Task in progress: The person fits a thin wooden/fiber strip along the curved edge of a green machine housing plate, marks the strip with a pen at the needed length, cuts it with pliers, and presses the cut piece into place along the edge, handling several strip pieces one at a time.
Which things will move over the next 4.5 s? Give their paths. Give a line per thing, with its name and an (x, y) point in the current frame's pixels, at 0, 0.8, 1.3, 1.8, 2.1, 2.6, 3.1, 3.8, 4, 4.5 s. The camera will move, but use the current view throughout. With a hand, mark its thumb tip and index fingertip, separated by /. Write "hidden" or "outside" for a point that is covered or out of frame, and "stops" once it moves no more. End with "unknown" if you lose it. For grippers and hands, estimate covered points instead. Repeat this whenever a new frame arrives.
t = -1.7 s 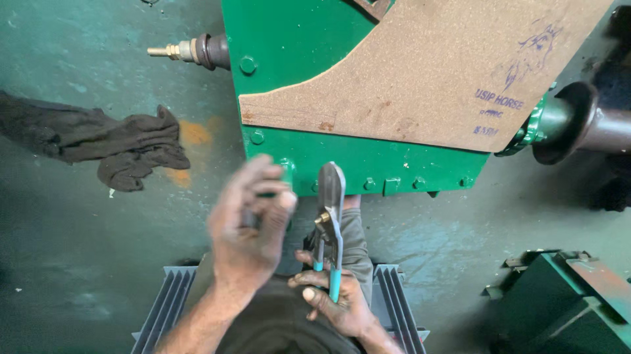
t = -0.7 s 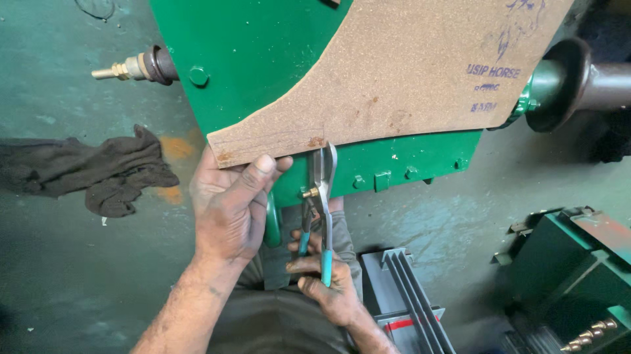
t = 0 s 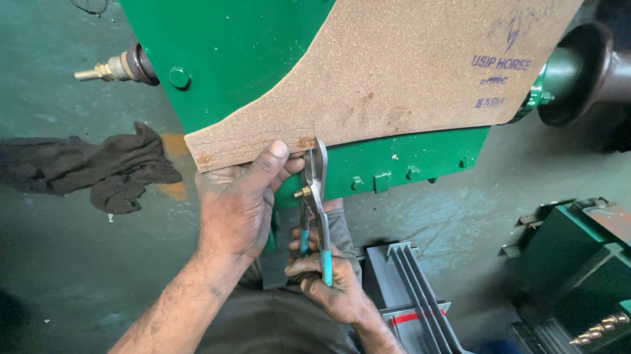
tin snips with teal handles: (314, 203) (316, 201) (312, 198) (315, 195) (317, 194) (377, 201) (423, 161) (418, 138) (410, 134) (428, 130)
large cork gasket sheet: (424, 67) (425, 61) (430, 54) (428, 51) (439, 40) outside outside outside outside outside
left hand: (277, 149)/(269, 122) (281, 145)/(277, 130) (280, 145)/(279, 132) (279, 145)/(275, 129) (277, 143)/(273, 124) (264, 136)/(283, 136) (287, 139)/(302, 143) (291, 140)/(309, 135) (293, 140)/(307, 132) (307, 141)/(317, 132)
right hand: (305, 286)/(290, 272) (307, 281)/(290, 273) (304, 268)/(294, 269) (311, 271)/(297, 273) (309, 267)/(298, 267) (447, 284)/(417, 279) (550, 218)/(510, 230) (560, 175)/(470, 190) (551, 162)/(474, 174) (553, 151)/(479, 159)

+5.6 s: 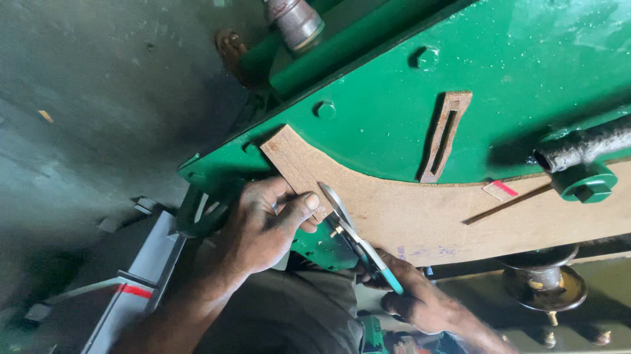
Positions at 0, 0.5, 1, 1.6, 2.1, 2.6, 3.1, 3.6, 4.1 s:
tin snips with teal handles: (353, 234) (351, 232) (350, 232) (355, 231) (352, 228) (355, 225) (353, 220) (355, 221) (354, 214)
left hand: (312, 199)/(321, 193) (312, 195)/(321, 191) (298, 172)/(305, 179) (301, 171)/(306, 176) (299, 167)/(307, 175) (299, 174)/(310, 181) (277, 166)/(304, 175) (293, 158)/(306, 161) (293, 160)/(308, 168)
right hand: (391, 306)/(357, 258) (374, 285)/(354, 254) (372, 291)/(349, 254) (381, 294)/(355, 244) (375, 281)/(354, 232) (370, 269)/(350, 237) (371, 279)/(356, 250) (384, 296)/(357, 233) (372, 271)/(358, 222)

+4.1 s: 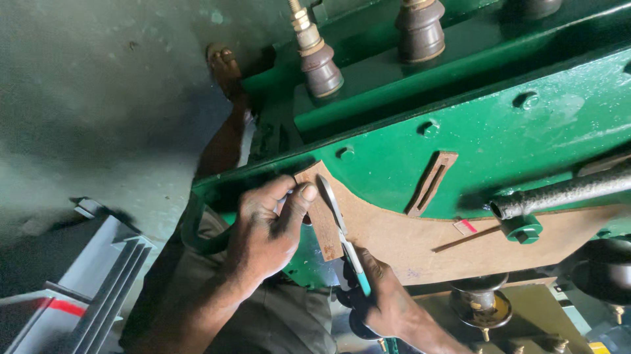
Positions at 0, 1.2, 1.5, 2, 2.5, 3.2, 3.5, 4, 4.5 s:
tin snips with teal handles: (343, 237) (337, 213) (334, 242) (317, 260) stops
rectangular cork strip: hidden (321, 209) (324, 235) (377, 275) (367, 283) outside outside outside outside
left hand: (312, 190)/(318, 196) (314, 185)/(306, 202) (305, 223)/(314, 214) (391, 270)/(398, 245) (387, 248)/(403, 215) outside outside outside outside
right hand: (353, 290)/(344, 244) (352, 275)/(344, 249) (339, 286)/(353, 258) (345, 303)/(386, 294) (352, 292)/(370, 294) outside outside outside outside

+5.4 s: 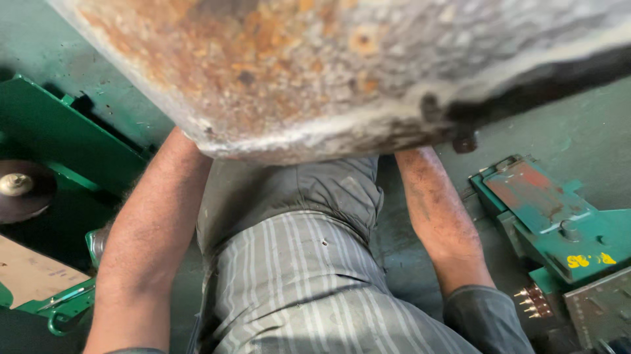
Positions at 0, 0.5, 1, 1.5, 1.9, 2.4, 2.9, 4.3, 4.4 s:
rectangular cork strip: hidden hidden hidden (353, 154) (333, 243) (272, 306) (258, 307) (228, 324) (228, 319)
slotted metal plate with bolt holes: hidden hidden hidden (351, 149) (325, 246) (262, 311) (250, 314) (215, 325) (214, 323)
left hand: (264, 37)/(255, 16) (244, 27)/(231, 5) (255, 14)/outside (296, 143)/(283, 129) (293, 251)/(298, 234) (240, 313)/(246, 298) (230, 313)/(236, 303) (197, 338)/(200, 317) (191, 338)/(198, 314)
right hand: (363, 79)/(380, 53) (365, 101)/(394, 69) (345, 49)/(379, 1) (386, 174)/(416, 130) (375, 257)/(375, 207) (300, 291)/(300, 269) (281, 293)/(280, 273) (256, 309)/(257, 285) (256, 302)/(257, 282)

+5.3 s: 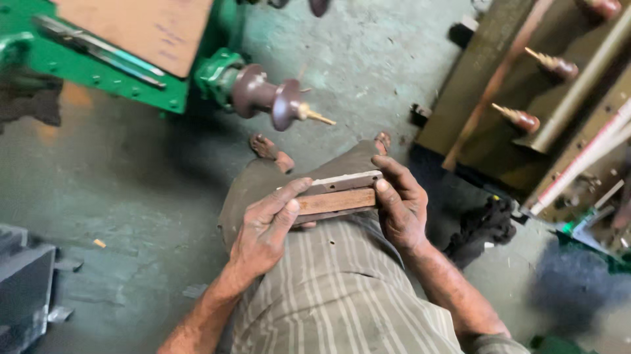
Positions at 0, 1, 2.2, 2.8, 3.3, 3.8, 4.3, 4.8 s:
rectangular cork strip: (333, 202) (94, 32) outside outside stops
slotted metal plate with bolt holes: (331, 197) outside outside stops
left hand: (294, 195)/(306, 173) (92, 42)/(95, 36) (131, 13)/outside (134, 10)/outside (130, 2)/outside (134, 3)/outside (135, 10)/outside (139, 9)/outside
right hand: (383, 181)/(378, 159) outside (176, 9)/outside outside outside outside outside outside

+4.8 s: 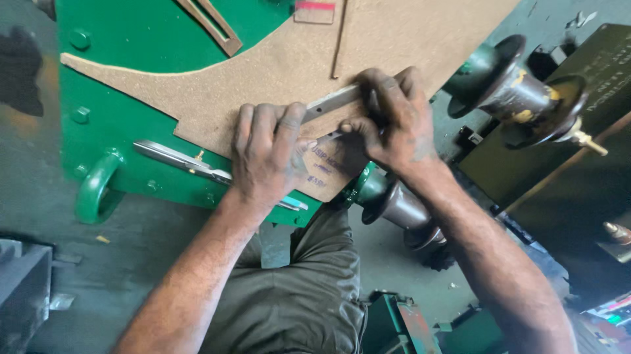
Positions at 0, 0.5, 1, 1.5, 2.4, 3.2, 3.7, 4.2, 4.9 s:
tin snips with teal handles: (213, 173) (213, 173) (213, 173) (213, 173) (213, 173) (213, 173) (223, 177) (248, 265) (312, 305)
rectangular cork strip: (329, 121) (323, 131) (320, 207) outside outside outside outside (159, 308) (233, 345)
left hand: (306, 137)/(300, 106) (305, 156)/(296, 122) (291, 221)/(298, 225) outside outside outside outside/(137, 330) (150, 301)/(166, 275) outside/(236, 328)
right hand: (341, 126)/(361, 77) (354, 133)/(381, 87) (339, 218)/(349, 202) outside outside/(213, 350) outside/(182, 344) (248, 217)/(267, 189) (208, 337)/(235, 339) outside

